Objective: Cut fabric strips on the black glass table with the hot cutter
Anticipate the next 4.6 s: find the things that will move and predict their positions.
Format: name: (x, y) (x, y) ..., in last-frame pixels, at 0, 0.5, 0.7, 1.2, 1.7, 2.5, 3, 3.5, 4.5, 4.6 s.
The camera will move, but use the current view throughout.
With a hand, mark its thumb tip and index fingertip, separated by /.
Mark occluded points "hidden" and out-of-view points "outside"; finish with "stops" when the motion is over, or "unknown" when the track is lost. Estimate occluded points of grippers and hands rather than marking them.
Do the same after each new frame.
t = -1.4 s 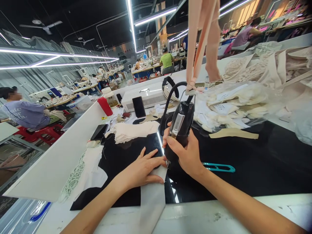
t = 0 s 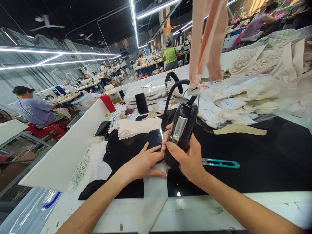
black hot cutter: (181, 131) (189, 125) (187, 126) (180, 128) (188, 123) (189, 121) (167, 111) (168, 112) (177, 114) (178, 114)
white curved fabric piece: (155, 190) (156, 188) (156, 195) (153, 169) (149, 174) (149, 183) stops
left hand: (167, 180)/(172, 160) (163, 174)/(167, 160) (156, 175)/(160, 173) (143, 169)/(159, 173) (146, 155)/(155, 153) (158, 161)/(161, 160) (158, 161)/(161, 161) (158, 161)/(161, 161) (162, 166)/(164, 163) (162, 167)/(164, 165)
right hand: (163, 140)/(168, 134) (168, 136)/(173, 127) (168, 136)/(173, 127) (163, 137)/(170, 132) (170, 134)/(175, 124) (171, 134)/(176, 123) (153, 122)/(159, 115) (153, 123)/(160, 116) (160, 125)/(167, 117) (160, 126)/(167, 118)

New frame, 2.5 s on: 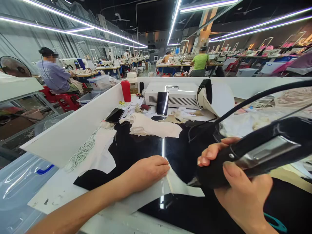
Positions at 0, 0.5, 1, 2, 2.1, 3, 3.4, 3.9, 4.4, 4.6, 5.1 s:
black hot cutter: (261, 153) (219, 125) (217, 127) (234, 135) (233, 135) (224, 138) (242, 142) (275, 167) (252, 160) (266, 167) (251, 159)
white curved fabric piece: (151, 192) (154, 192) (154, 192) (155, 194) (154, 194) (153, 194) (153, 193) (148, 177) stops
left hand: (167, 172)/(169, 171) (167, 172)/(170, 173) (167, 173)/(170, 173) (172, 180)/(174, 177) (171, 181)/(173, 180) (170, 184)/(171, 185) (171, 184)/(173, 183) (174, 189)/(178, 193) (169, 189)/(176, 196) (169, 190)/(177, 196) (168, 189)/(179, 197)
right hand: (220, 158)/(223, 144) (188, 131)/(195, 124) (187, 131)/(194, 126) (201, 139)/(207, 131) (200, 140)/(206, 132) (194, 145)/(199, 135) (206, 148)/(209, 137) (229, 172)/(232, 154) (222, 167)/(222, 152) (225, 174)/(226, 155) (220, 167)/(221, 151)

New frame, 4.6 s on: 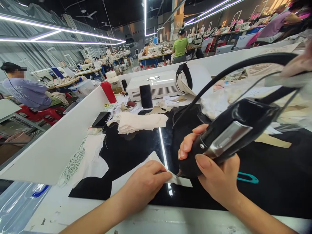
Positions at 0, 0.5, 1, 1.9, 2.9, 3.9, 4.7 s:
black hot cutter: (232, 135) (220, 131) (206, 131) (197, 122) (249, 112) stops
white curved fabric piece: (141, 170) (141, 170) (141, 169) (141, 169) (151, 175) (139, 122) (141, 123)
white curved fabric piece: (92, 158) (92, 158) (92, 158) (92, 158) (92, 158) (92, 158) (88, 166)
left hand: (163, 177)/(172, 180) (162, 177)/(173, 181) (161, 178)/(172, 181) (161, 178)/(171, 177) (154, 142)/(156, 142) (124, 115)/(127, 111) (99, 132)/(103, 133)
right hand: (193, 151)/(195, 134) (190, 145)/(193, 131) (175, 140)/(182, 130) (174, 131)/(181, 122) (161, 169)/(160, 158) (152, 114)/(152, 113) (149, 141)/(144, 141)

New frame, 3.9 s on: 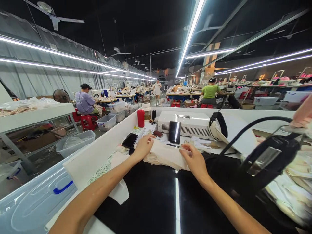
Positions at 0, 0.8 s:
left hand: (152, 142)/(156, 139) (128, 150)/(129, 152)
right hand: (181, 151)/(181, 149) (174, 180)/(168, 178)

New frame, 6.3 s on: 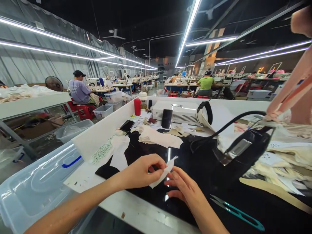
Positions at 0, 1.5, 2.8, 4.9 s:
white curved fabric piece: (164, 172) (167, 197) (162, 189) (156, 185)
left hand: (162, 172)/(163, 174) (178, 177)/(164, 188) (175, 170)/(160, 178) (171, 192)/(174, 197)

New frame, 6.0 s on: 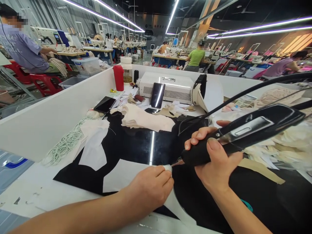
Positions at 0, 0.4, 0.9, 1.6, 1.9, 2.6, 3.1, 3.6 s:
black hot cutter: (242, 133) (239, 133) (239, 133) (246, 132) (246, 131) (237, 135) stops
right hand: (205, 136)/(218, 125) (201, 138)/(215, 127) (199, 138)/(213, 128) (204, 137)/(218, 126) (203, 138)/(217, 127) (197, 138)/(211, 128) (195, 141)/(207, 129) (194, 140)/(208, 128)

